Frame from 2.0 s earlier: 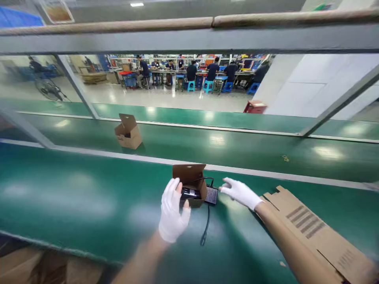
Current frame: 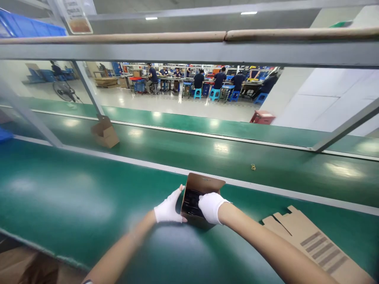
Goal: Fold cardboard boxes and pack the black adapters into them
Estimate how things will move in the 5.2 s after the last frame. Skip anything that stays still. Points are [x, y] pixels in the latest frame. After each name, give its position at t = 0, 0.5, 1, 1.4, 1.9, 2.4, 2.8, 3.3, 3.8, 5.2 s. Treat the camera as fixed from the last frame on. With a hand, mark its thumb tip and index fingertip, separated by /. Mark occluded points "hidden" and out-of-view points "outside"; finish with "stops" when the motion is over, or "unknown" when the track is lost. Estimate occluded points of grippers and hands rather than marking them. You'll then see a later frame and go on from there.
brown cardboard box: [201, 200] [234, 152] [227, 146] stops
black adapter with cable: [192, 203] [222, 159] [224, 147] stops
brown cardboard box: [314, 248] [314, 248] [333, 265] [355, 270] [301, 260] [239, 264] [261, 266] [266, 281] [255, 283] [218, 231]
left hand: [186, 222]/[183, 186] [204, 174]/[197, 158] [195, 176]/[188, 166] [212, 197]/[207, 187] [222, 183]/[212, 176] [206, 210]/[204, 210] outside/[236, 231] outside/[249, 265] outside/[223, 220] [188, 189]/[190, 186]
right hand: [210, 216]/[205, 211] [281, 203]/[279, 202] [294, 210]/[297, 215] [310, 202]/[314, 201] [289, 241]/[290, 240] [248, 239]/[250, 240] outside [294, 273]/[276, 246] [260, 269]/[233, 245] [249, 262]/[235, 251]

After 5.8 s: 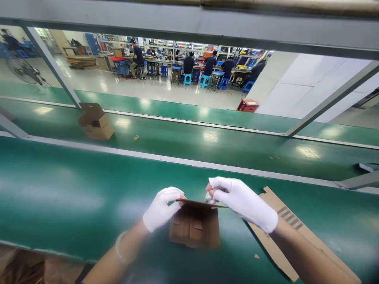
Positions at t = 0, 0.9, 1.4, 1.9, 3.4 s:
brown cardboard box: [195, 223] [195, 229] [189, 224] [171, 199] [171, 199]
left hand: [185, 201]/[187, 204] [186, 206]/[187, 210] [178, 201]/[180, 204] [129, 187]/[133, 178] unknown
right hand: [211, 191]/[209, 195] [200, 206]/[206, 214] [224, 153]/[219, 154] [255, 239]/[262, 250] [201, 193]/[200, 193]

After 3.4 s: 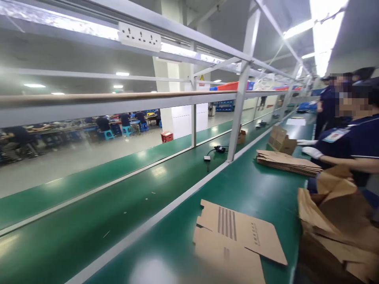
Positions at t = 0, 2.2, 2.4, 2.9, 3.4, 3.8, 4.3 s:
black adapter with cable: [219, 150] [201, 157] [201, 158] [190, 164] outside hidden hidden
right hand: outside [207, 166]/[208, 163] [203, 163]/[205, 160] [192, 167]/[195, 170] outside outside outside

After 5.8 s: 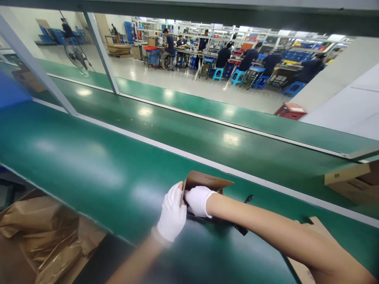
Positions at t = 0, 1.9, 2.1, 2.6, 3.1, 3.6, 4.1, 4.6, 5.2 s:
brown cardboard box: [204, 193] [204, 192] [203, 192] [202, 191] [209, 144] [211, 126] stops
black adapter with cable: [201, 215] hidden [205, 208] [207, 203] [218, 145] [217, 127] stops
brown cardboard box: [317, 252] [317, 252] [317, 252] [317, 252] [317, 252] [325, 283] [297, 259] [219, 233] [218, 241]
left hand: [179, 203]/[182, 185] [200, 234]/[199, 213] [191, 227]/[178, 184] [190, 215]/[183, 179] [198, 155]/[189, 138] [187, 163]/[177, 153] [221, 193]/[214, 178] [209, 188]/[199, 169] [219, 213]/[214, 194]

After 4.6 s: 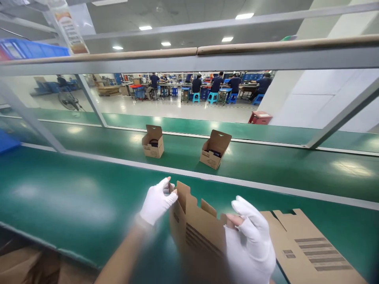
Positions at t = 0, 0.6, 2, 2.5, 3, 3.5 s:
brown cardboard box: [198, 237] [202, 242] [214, 266] outside [190, 228] [189, 210]
left hand: [178, 191]/[172, 178] [187, 212]/[187, 198] outside/[206, 265] outside/[206, 266] [179, 215]/[179, 197] [172, 198]/[171, 186]
right hand: [227, 222]/[225, 215] [204, 266]/[208, 225] [226, 260]/[207, 232] outside/[209, 264] [221, 239]/[212, 213] [220, 230]/[209, 225]

